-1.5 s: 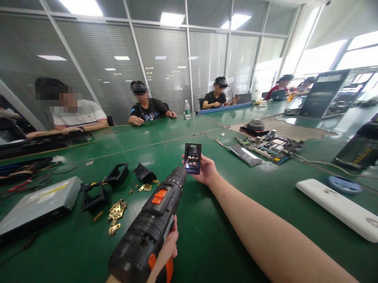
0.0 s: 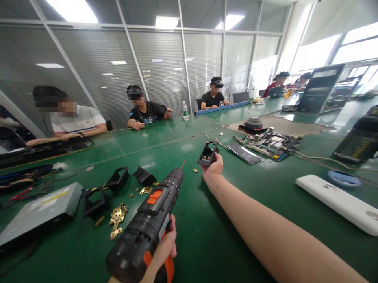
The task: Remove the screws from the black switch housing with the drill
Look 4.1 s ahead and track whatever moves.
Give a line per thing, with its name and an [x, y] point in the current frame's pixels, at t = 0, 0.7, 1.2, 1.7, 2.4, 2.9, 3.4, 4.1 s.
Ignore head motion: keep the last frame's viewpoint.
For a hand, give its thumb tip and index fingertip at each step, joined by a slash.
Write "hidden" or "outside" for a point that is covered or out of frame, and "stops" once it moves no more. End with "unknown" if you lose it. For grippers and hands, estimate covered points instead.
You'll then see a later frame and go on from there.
black switch housing: [208, 155] [190, 157] [186, 159] [188, 161] [185, 159] [186, 161] stops
left hand: [174, 227]/[168, 233] [176, 224]/[168, 235] [171, 219]/[170, 235] [171, 218]/[170, 234] [175, 226]/[174, 229] stops
right hand: [214, 153]/[211, 154] [197, 150]/[192, 152] [192, 149]/[187, 152] [192, 153]/[186, 155] [192, 161]/[186, 154] [192, 160]/[187, 157] [191, 154]/[184, 157] [189, 156]/[184, 156]

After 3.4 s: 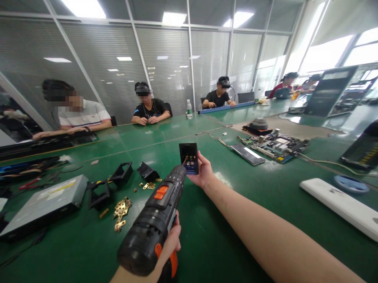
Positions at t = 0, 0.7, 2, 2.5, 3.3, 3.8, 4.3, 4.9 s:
left hand: [178, 221]/[172, 230] [177, 220]/[172, 227] [179, 219]/[175, 224] [180, 219]/[176, 220] stops
right hand: [195, 152]/[188, 155] [193, 154]/[188, 154] [190, 156]/[183, 158] stops

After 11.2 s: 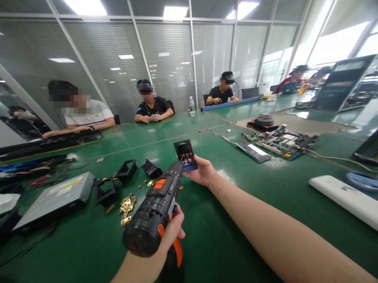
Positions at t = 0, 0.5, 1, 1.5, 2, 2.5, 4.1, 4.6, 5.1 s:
left hand: [186, 211]/[180, 217] [185, 211]/[180, 215] [184, 212]/[180, 216] [183, 210]/[179, 216] [181, 210]/[176, 216] [185, 212]/[180, 213] [184, 214]/[179, 203] unknown
right hand: [191, 157]/[184, 155] [191, 157]/[185, 155] [191, 156]/[184, 155] [191, 156]/[184, 156] [191, 157]/[184, 155] [191, 157]/[184, 156] [189, 165]/[183, 156] [181, 164]/[184, 156] [185, 162]/[188, 153]

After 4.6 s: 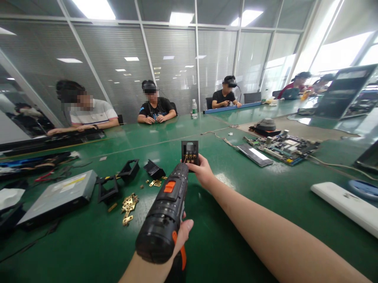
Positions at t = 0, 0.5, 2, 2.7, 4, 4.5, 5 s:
black and orange cordless drill: hidden hidden [164, 205] [170, 210] [164, 205] stops

